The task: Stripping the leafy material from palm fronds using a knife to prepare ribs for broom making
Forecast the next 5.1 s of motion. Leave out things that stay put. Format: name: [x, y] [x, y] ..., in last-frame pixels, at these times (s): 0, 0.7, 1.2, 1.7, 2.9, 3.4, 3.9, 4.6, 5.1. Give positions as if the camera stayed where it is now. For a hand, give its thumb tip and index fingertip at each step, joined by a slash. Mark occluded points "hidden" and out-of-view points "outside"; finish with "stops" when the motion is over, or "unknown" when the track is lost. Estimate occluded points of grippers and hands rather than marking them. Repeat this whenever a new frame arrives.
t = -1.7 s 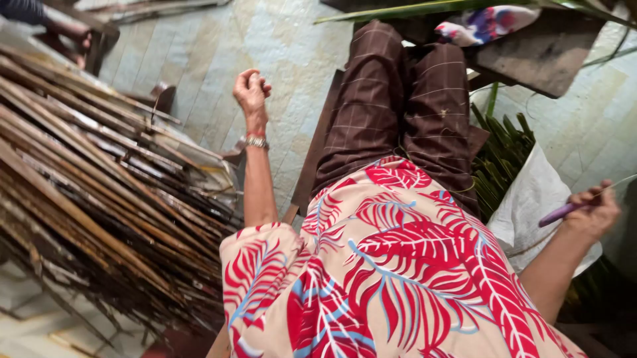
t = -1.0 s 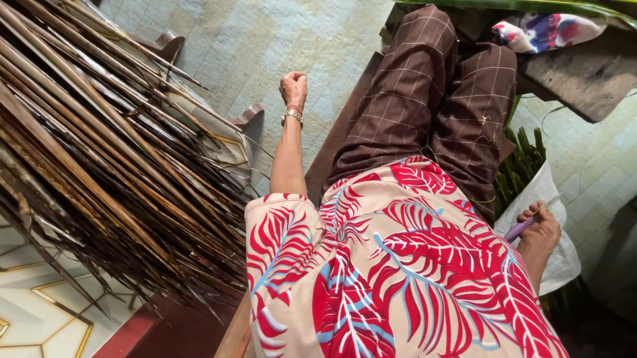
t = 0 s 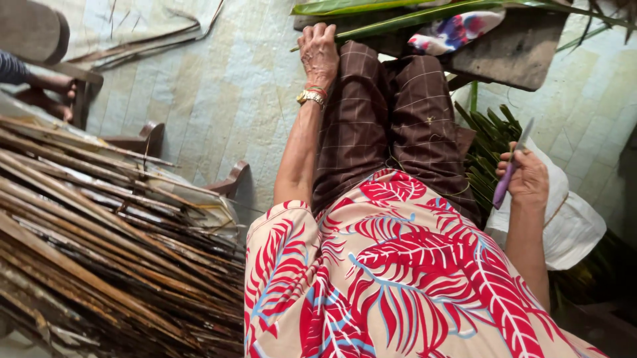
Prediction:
knife with purple handle: [514, 162] [455, 144] [440, 150] [442, 153] [436, 155] [447, 139] [438, 154] [435, 150] [433, 164]
green palm leaflet with thin rib: [428, 16] [477, 29] [535, 68] [516, 62] [510, 77] [549, 100] [498, 67] [592, 99] [631, 10]
thin stripped palm rib: [272, 104] [331, 113] stops
left hand: [330, 37]/[333, 26] [385, 71]/[396, 65] [422, 98]/[426, 93] [426, 92]/[431, 85] [422, 104]/[423, 100] [427, 121]/[436, 121] [418, 100]/[423, 98] [416, 131]/[427, 128] [414, 113]/[421, 108]
right hand: [517, 151]/[514, 143] [452, 139]/[447, 128] [436, 151]/[430, 143] [440, 155]/[433, 148] [432, 157]/[428, 146] [446, 134]/[437, 135] [436, 151]/[430, 150] [434, 144]/[425, 145] [432, 159]/[426, 150]

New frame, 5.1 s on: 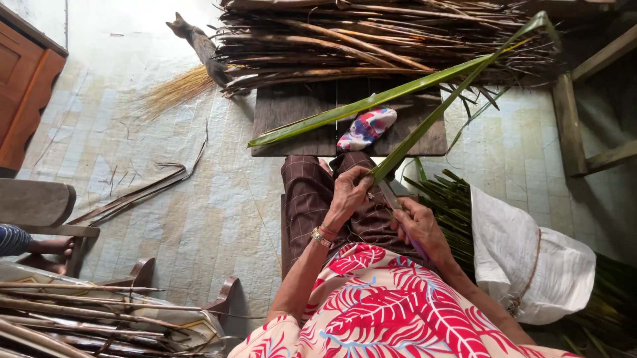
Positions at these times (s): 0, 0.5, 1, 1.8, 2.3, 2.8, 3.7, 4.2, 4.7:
knife with purple handle: [401, 216] [402, 217] [402, 216] [395, 215] [400, 210] [435, 181] [510, 158] [553, 183] [599, 233]
green palm leaflet with thin rib: [458, 92] [461, 91] [460, 94] [450, 80] [463, 100] [456, 135] [435, 159] [438, 153] [376, 128]
left hand: [371, 179]/[375, 175] [371, 177]/[375, 173] [372, 179]/[376, 175] [366, 177]/[372, 175] [374, 184]/[379, 181] [362, 194]/[367, 193] [309, 201]/[310, 202] [287, 183]/[290, 178] [343, 165]/[342, 159]
right hand: [398, 212]/[392, 206] [398, 212]/[392, 207] [398, 214]/[392, 208] [393, 211]/[386, 207] [394, 200]/[390, 188] [427, 163]/[424, 156] [513, 136]/[514, 138] [567, 153]/[570, 156] [630, 208]/[622, 208]

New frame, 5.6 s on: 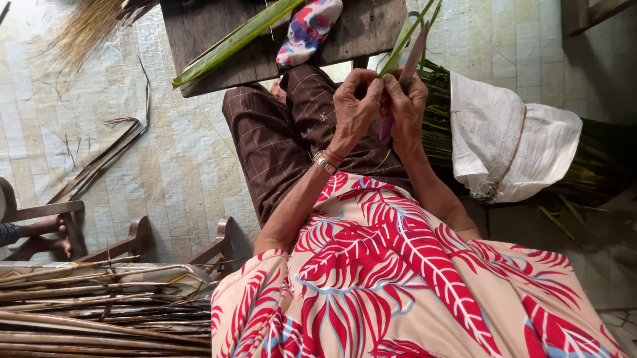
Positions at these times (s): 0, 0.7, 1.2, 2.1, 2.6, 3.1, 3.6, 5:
knife with purple handle: [403, 82] [408, 91] [416, 95] [394, 102] [407, 93] [426, 78] [438, 80] [378, 120]
green palm leaflet with thin rib: [406, 35] [394, 33] [382, 38] [404, 46] [402, 61] [397, 74] [379, 89] [416, 52]
left hand: [380, 79]/[381, 79] [392, 84]/[391, 77] [370, 86]/[370, 74] [372, 101]/[372, 96] [348, 126]/[347, 122] [304, 159]/[305, 155] [283, 170]/[284, 165] [369, 95]/[369, 100]
right hand: [390, 75]/[387, 83] [401, 87]/[401, 85] [411, 91]/[415, 85] [394, 94]/[391, 76] [407, 79]/[401, 61] [427, 63]/[424, 46] [439, 53]/[438, 33] [374, 118]/[372, 91]

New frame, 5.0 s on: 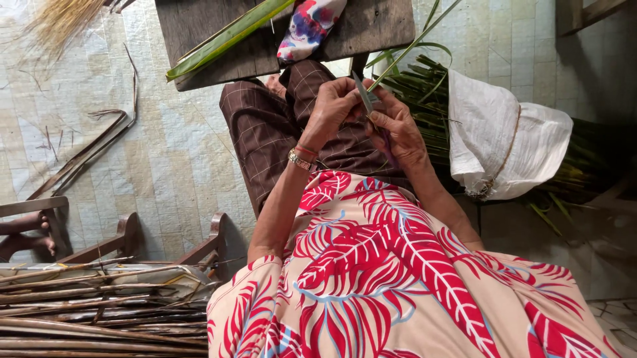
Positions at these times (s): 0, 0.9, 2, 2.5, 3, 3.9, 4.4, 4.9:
knife with purple handle: [373, 114] [372, 103] [421, 67] [449, 46] [483, 52] [368, 111] [399, 90] [421, 68]
green palm leaflet with thin rib: [413, 45] [404, 43] [391, 76] [387, 71] [356, 60] [393, 64] [403, 66] [395, 78]
left hand: [364, 88]/[364, 94] [363, 89]/[361, 98] [325, 135]/[322, 140] [299, 144]/[296, 147] [298, 128]/[297, 132] [353, 103]/[353, 110] [343, 125]/[342, 131] [313, 148]/[311, 152]
right hand: [370, 113]/[367, 84] [372, 103]/[366, 84] [430, 48]/[418, 38] [461, 17]/[450, 8] [477, 42]/[476, 33] [365, 107]/[360, 97] [398, 84]/[388, 74] [427, 57]/[415, 46]

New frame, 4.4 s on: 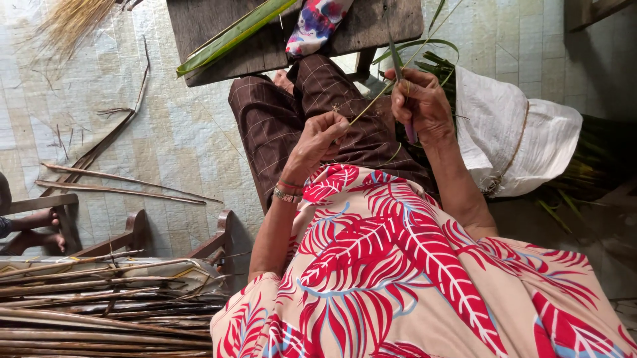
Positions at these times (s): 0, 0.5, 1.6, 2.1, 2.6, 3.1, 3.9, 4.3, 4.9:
knife with purple handle: [402, 89] [424, 68] [448, 51] [404, 91] [450, 55] [451, 48] [465, 44] [525, 40] [390, 124]
green palm leaflet with thin rib: [406, 66] [398, 77] [403, 71] [404, 74] [410, 70] [402, 71] [370, 97] [346, 75] [330, 51]
left hand: [346, 124]/[345, 130] [317, 146]/[315, 150] [302, 157]/[300, 160] [326, 145]/[327, 148] [304, 157]/[302, 160] [299, 158]/[298, 160] [294, 161]/[293, 163] [280, 149]/[280, 152] [299, 123]/[302, 126]
right hand: [401, 83]/[391, 73] [430, 56]/[418, 45] [452, 32]/[441, 23] [402, 83]/[399, 72] [451, 42]/[441, 35] [452, 33]/[441, 25] [468, 15]/[459, 8] outside [387, 124]/[389, 121]

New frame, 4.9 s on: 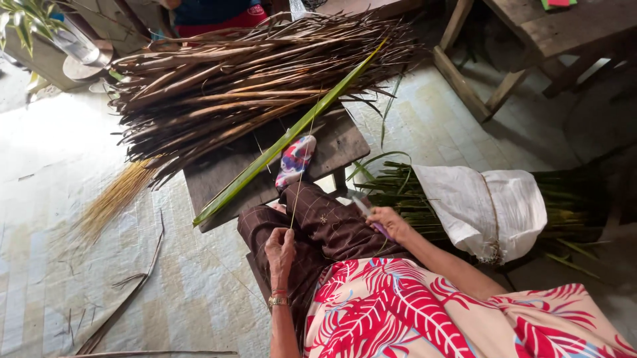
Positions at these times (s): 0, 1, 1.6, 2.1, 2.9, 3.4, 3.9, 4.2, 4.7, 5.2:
knife with purple handle: [369, 216] [370, 219] [372, 213] [373, 211] [375, 209] [375, 202] [342, 209] [325, 209] [333, 204] [333, 206]
green palm leaflet with thin rib: [302, 174] [301, 168] [298, 164] [291, 158] [290, 154] [288, 146] [307, 143] [325, 150] [335, 163] [348, 159]
left hand: [289, 232]/[293, 234] [291, 231]/[293, 233] [290, 229]/[294, 232] [287, 228]/[290, 231] [285, 226]/[289, 230] [283, 222]/[288, 225] [304, 206]/[309, 211] [317, 204]/[320, 211] [321, 211]/[323, 215] [324, 211]/[325, 210]
right hand: [366, 216]/[368, 213] [374, 224]/[378, 230] [377, 223]/[382, 228] [376, 214]/[380, 222] [379, 210]/[376, 211] [376, 206]/[376, 210] [339, 208]/[334, 198] [325, 212]/[319, 202] [330, 202]/[326, 198] [332, 206]/[327, 199]

